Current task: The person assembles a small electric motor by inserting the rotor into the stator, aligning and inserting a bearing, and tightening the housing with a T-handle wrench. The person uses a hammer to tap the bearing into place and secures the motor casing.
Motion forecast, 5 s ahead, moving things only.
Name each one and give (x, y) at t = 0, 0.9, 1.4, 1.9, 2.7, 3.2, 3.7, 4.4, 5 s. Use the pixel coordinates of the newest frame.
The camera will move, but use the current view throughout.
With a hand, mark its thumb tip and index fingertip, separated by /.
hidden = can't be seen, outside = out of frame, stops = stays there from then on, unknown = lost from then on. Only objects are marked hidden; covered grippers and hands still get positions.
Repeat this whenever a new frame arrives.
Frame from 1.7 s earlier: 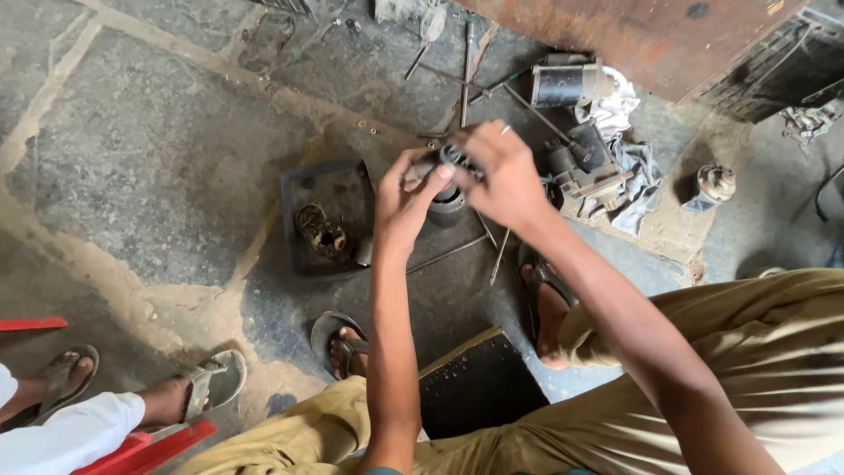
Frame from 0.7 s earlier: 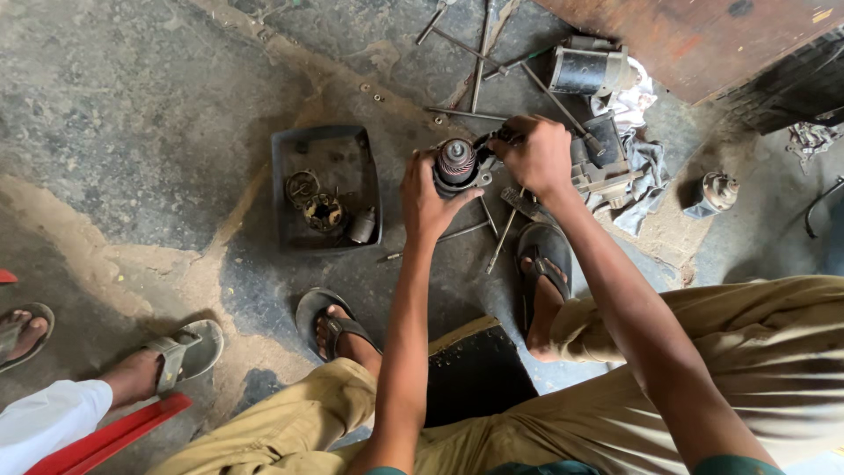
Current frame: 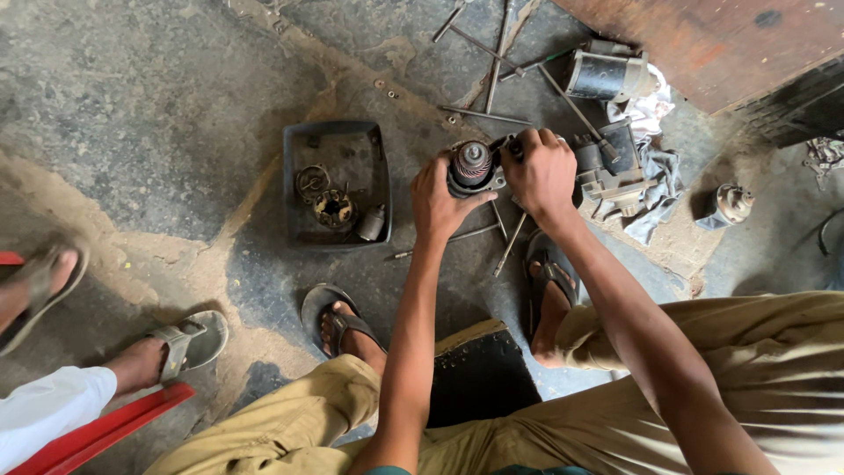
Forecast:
round brush holder plate: (334, 210) (334, 210) (334, 210) (334, 210) (334, 210) (334, 210) (321, 213) (305, 218) (312, 216)
left hand: (494, 194)/(454, 156) (495, 194)/(453, 158) (498, 186)/(455, 143) (502, 175)/(466, 144) (506, 174)/(475, 143) (499, 174)/(464, 136) (388, 201)/(353, 176) (330, 209)/(284, 211) (354, 172)/(350, 157)
right hand: (504, 150)/(521, 142) (506, 143)/(521, 137) (497, 147)/(532, 139) (501, 143)/(530, 149) (501, 146)/(530, 148) (503, 150)/(535, 145) (507, 156)/(540, 154) (509, 159)/(542, 163) (506, 165)/(531, 161)

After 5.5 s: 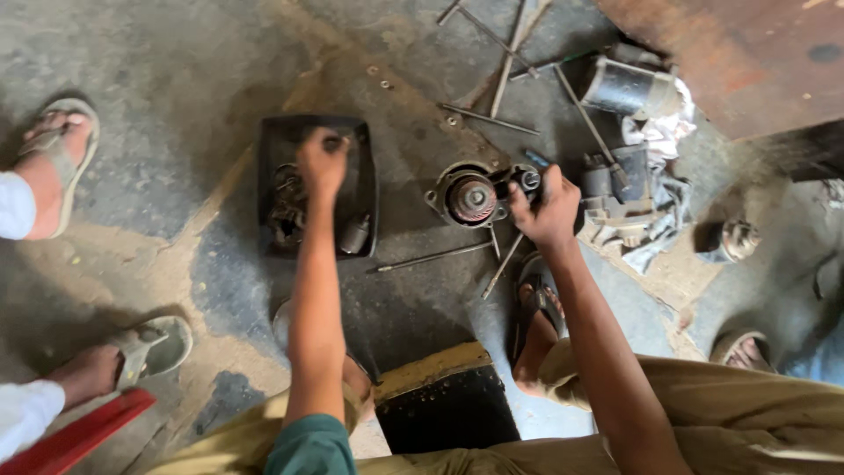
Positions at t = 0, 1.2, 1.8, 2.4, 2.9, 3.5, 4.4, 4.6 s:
starter motor housing with rotor: (477, 194) (479, 195) hidden hidden (480, 211) stops
small black rubber piece: (332, 142) (320, 112) (529, 158) (520, 185) (522, 194) (527, 203) (527, 207) (527, 213)
left hand: (344, 129)/(333, 124) (343, 119)/(325, 112) (507, 180)/(506, 146) (488, 192)/(489, 144) (499, 199)/(490, 178) (503, 218)/(503, 200) (512, 231)/(524, 220) (509, 237)/(515, 227)
right hand: (512, 183)/(537, 185) (521, 189)/(551, 169) (538, 172)/(533, 160) (538, 190)/(536, 166) (552, 204)/(561, 178) (530, 210)/(543, 193) (550, 196)/(535, 185) (548, 195)/(530, 192)

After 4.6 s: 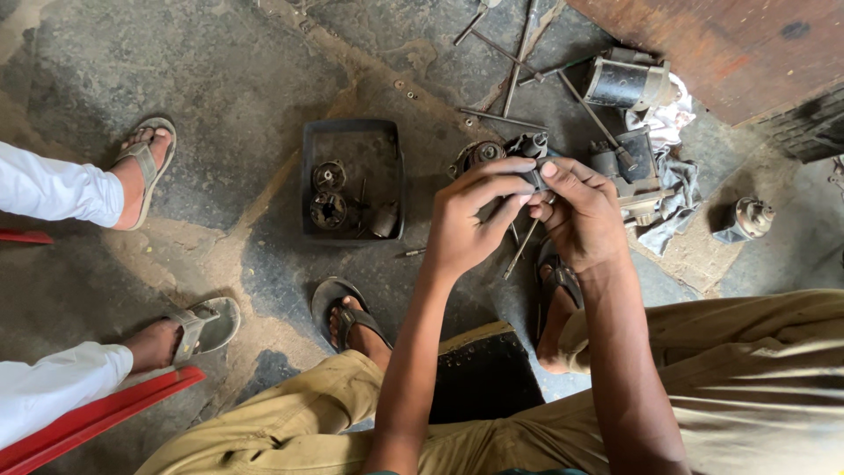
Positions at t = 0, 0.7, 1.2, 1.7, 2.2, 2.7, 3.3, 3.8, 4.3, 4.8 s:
small black rubber piece: (535, 178) (529, 170) (530, 178) (542, 175) (565, 150) (516, 155) hidden hidden hidden (518, 149)
left hand: (519, 195)/(524, 184) (516, 181)/(522, 167) (512, 180)/(524, 160) (505, 177)/(518, 165) (514, 195)/(464, 131) (510, 183)/(481, 133) (512, 179)/(480, 128) (511, 180)/(480, 134) stops
right hand: (554, 165)/(538, 166) (548, 170)/(541, 165) (544, 179)/(536, 174) (557, 175)/(547, 166) (572, 162)/(573, 147) (521, 164)/(513, 141) (520, 163)/(518, 153) (524, 165)/(521, 158) (518, 161)/(517, 151) (511, 166)/(503, 150)

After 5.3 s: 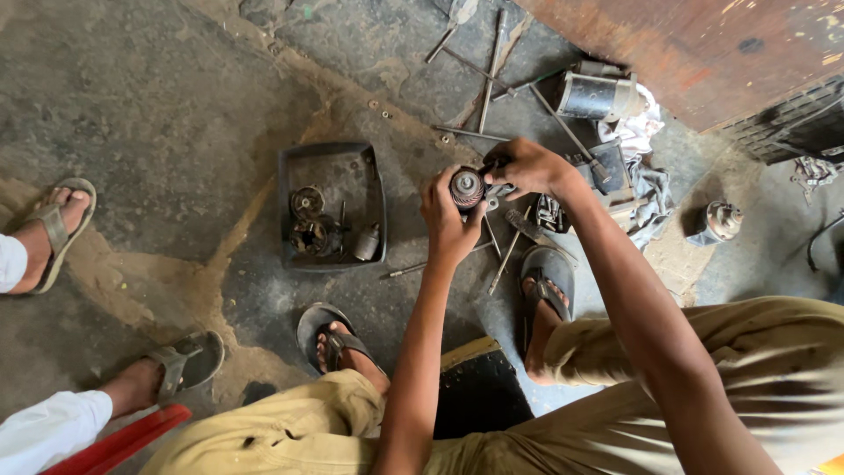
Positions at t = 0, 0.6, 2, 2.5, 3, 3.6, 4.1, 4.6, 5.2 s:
long steel socket rod: (504, 261) (504, 261) (504, 261) (504, 261) (504, 261) (504, 261) (520, 243) (527, 241) (520, 259)
left hand: (494, 193)/(460, 152) (489, 179)/(434, 149) (491, 200)/(451, 153) (491, 202)/(452, 154) (485, 205)/(457, 170) (488, 197)/(450, 159) stops
right hand: (485, 181)/(481, 169) (483, 181)/(476, 161) (492, 181)/(489, 159) (489, 181)/(491, 162) (484, 188)/(486, 172) (505, 193)/(499, 197) (494, 257)/(501, 261) (499, 256)/(500, 262) (437, 251)/(442, 274)

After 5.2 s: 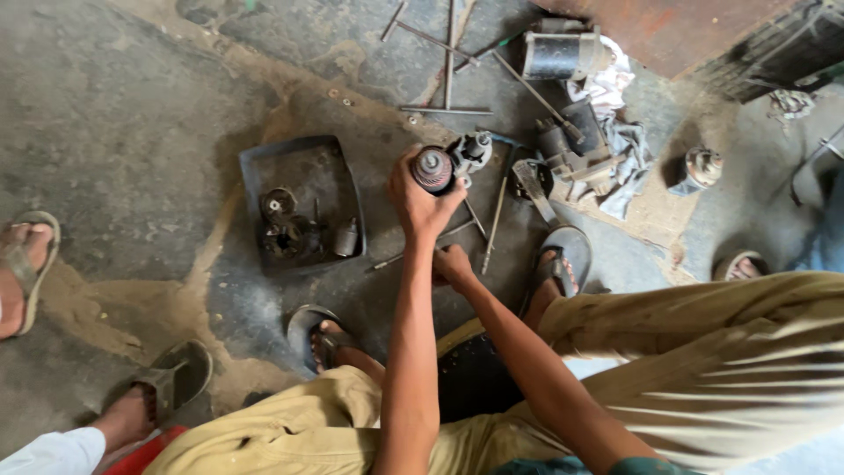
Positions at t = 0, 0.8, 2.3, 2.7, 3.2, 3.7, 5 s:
starter motor housing with rotor: (442, 166) (439, 159) (441, 159) (453, 157) (456, 160) stops
steel T-handle socket wrench: (440, 237) (515, 239) (510, 204) (508, 197) (524, 192) (503, 200) (501, 206)
left hand: (462, 173)/(418, 138) (463, 187)/(425, 142) (464, 189)/(419, 136) (474, 185)/(435, 136) stops
right hand: (420, 235)/(429, 258) (505, 243)/(500, 253) (520, 251)/(518, 236) (521, 241)/(514, 236) (527, 241)/(513, 245) (519, 245)/(507, 255) (510, 251)/(508, 269)

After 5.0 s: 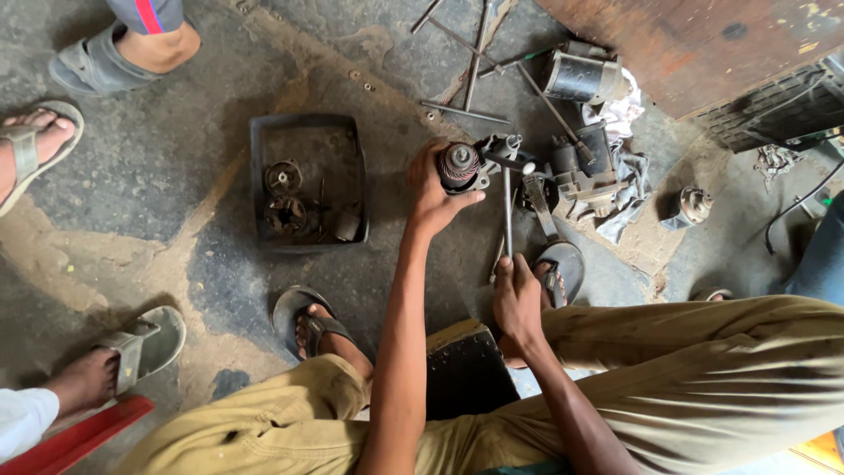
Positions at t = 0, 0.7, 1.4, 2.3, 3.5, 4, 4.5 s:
steel T-handle socket wrench: (508, 214) (499, 217) (518, 211) (468, 241) (440, 228) stops
metal cylindrical solenoid plunger: (348, 223) (348, 223) (348, 223) (348, 223) (349, 219) (336, 213) (373, 159)
left hand: (483, 194)/(449, 141) (482, 192)/(451, 141) (477, 193)/(446, 141) (485, 186)/(439, 119) (359, 216)/(333, 195) (326, 184)/(304, 174) (334, 172)/(338, 141)
right hand: (510, 259)/(503, 277) (505, 259)/(501, 276) (515, 253)/(505, 272) (442, 271)/(444, 252) (626, 225)/(604, 196) (619, 207)/(617, 192) (506, 194)/(494, 157)

